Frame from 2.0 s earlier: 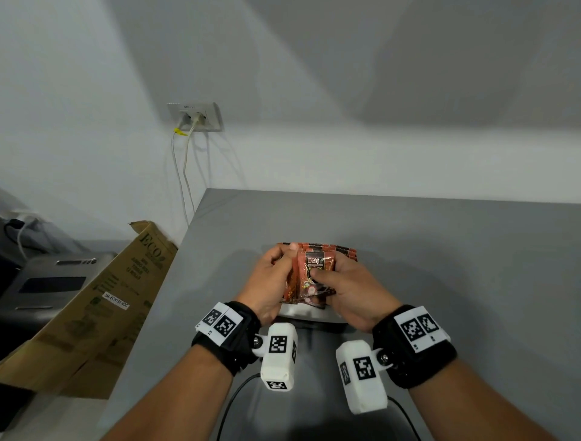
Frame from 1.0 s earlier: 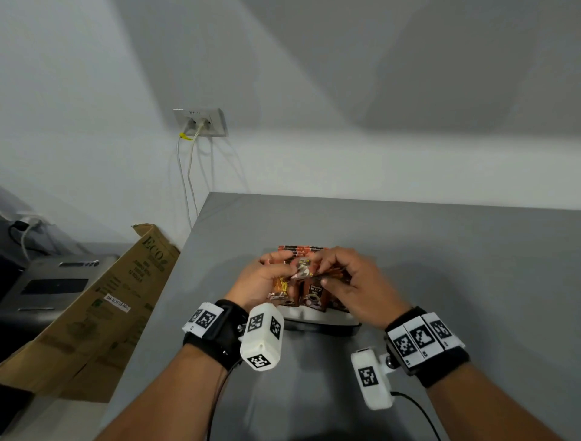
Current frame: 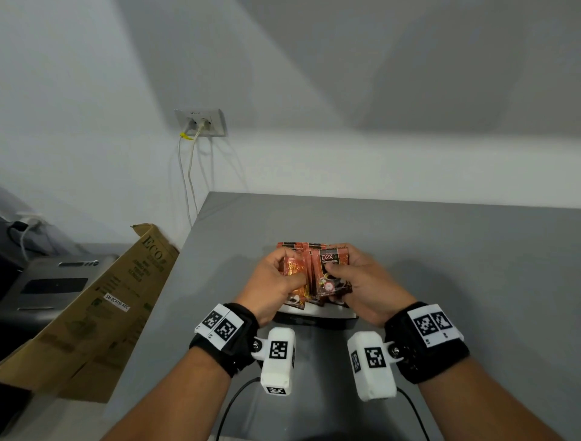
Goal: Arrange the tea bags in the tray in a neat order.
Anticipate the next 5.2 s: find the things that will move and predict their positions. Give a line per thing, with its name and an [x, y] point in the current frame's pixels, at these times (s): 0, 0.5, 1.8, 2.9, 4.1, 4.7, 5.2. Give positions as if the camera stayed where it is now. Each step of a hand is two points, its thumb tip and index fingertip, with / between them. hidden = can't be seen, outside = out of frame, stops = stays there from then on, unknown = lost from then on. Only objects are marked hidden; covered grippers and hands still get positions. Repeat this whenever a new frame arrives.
bunch of orange-black sachets: [314, 274] [317, 266] [328, 266] [329, 264] [308, 277] stops
left hand: [307, 280]/[306, 263] [295, 278]/[296, 251] [291, 279]/[299, 259] [295, 275]/[306, 259] [320, 275]/[326, 260] [325, 267]/[326, 252] [319, 272]/[321, 251]
right hand: [324, 264]/[320, 253] [337, 256]/[325, 249] [345, 251]/[337, 243] [342, 252]/[328, 246] [300, 305]/[292, 247] [301, 311]/[292, 252] [300, 311]/[291, 247]

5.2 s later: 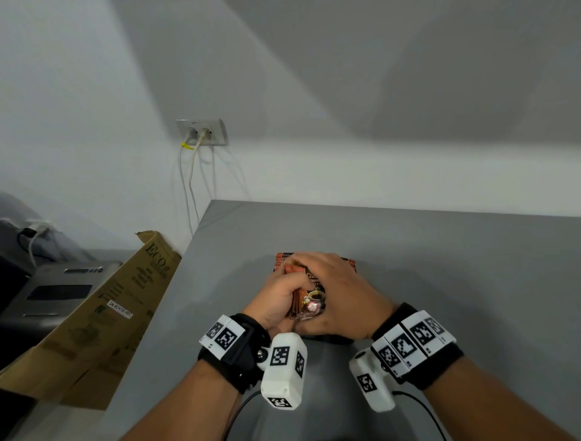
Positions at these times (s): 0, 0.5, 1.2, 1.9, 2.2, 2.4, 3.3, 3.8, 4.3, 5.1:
bunch of orange-black sachets: [306, 293] [283, 291] [283, 300] [281, 287] [252, 294] [251, 300] [260, 285] [246, 295] [257, 301] [262, 295]
orange-black sachet: hidden [334, 262] [341, 303] [339, 312] [339, 312] hidden hidden hidden hidden hidden
orange-black sachet: hidden hidden hidden [293, 286] [297, 284] [283, 300] [282, 303] [281, 304] hidden hidden
orange-black sachet: hidden hidden hidden hidden hidden hidden [267, 283] [294, 290] [284, 308] [283, 309]
left hand: [316, 287]/[319, 265] [286, 276]/[283, 255] [289, 301]/[281, 271] [301, 271]/[289, 263] [257, 280]/[249, 267] [255, 289]/[248, 274] [287, 293]/[270, 268] [253, 287]/[246, 267] [265, 300]/[255, 275] [270, 301]/[266, 275]
right hand: [295, 328]/[287, 260] [345, 262]/[345, 260] [348, 300]/[340, 288] [299, 290]/[295, 276] [307, 275]/[302, 275] [302, 288]/[289, 291] [278, 292]/[274, 279] [306, 281]/[302, 284] [300, 298]/[293, 297] [331, 297]/[320, 297]

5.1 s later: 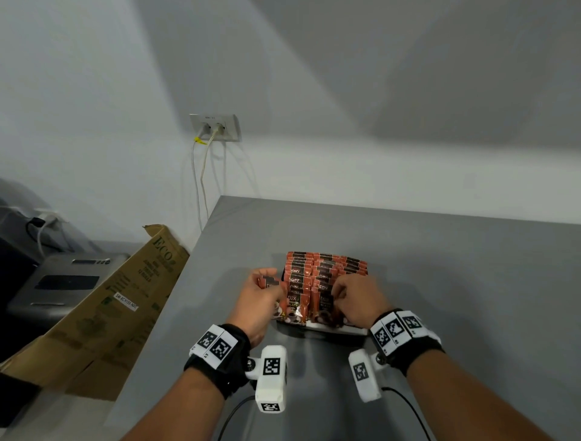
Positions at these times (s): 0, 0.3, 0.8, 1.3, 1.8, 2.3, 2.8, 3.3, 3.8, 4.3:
bunch of orange-black sachets: [274, 294] [274, 296] [293, 292] [296, 296] [301, 292] [298, 302] [293, 291] [297, 297] [300, 308] hidden
orange-black sachet: hidden hidden [348, 285] [350, 312] hidden hidden hidden hidden hidden hidden
orange-black sachet: hidden hidden hidden hidden [341, 288] [351, 315] hidden hidden hidden hidden
orange-black sachet: hidden hidden hidden hidden hidden hidden [319, 295] [324, 311] stops
left hand: [282, 299]/[278, 274] [285, 309]/[281, 281] [305, 295]/[300, 272] [303, 305]/[298, 279] [308, 299]/[312, 276] [307, 312]/[307, 285] [305, 285]/[306, 274] [290, 298]/[297, 284] [296, 300]/[308, 294] [314, 281]/[307, 252]
right hand: [343, 298]/[331, 297] [336, 299]/[333, 296] [360, 280]/[355, 278] [359, 306]/[354, 300] [350, 287]/[348, 279] [358, 309]/[353, 303] [329, 292]/[323, 283] [335, 306]/[326, 306] [332, 305]/[324, 300] [336, 281]/[353, 253]

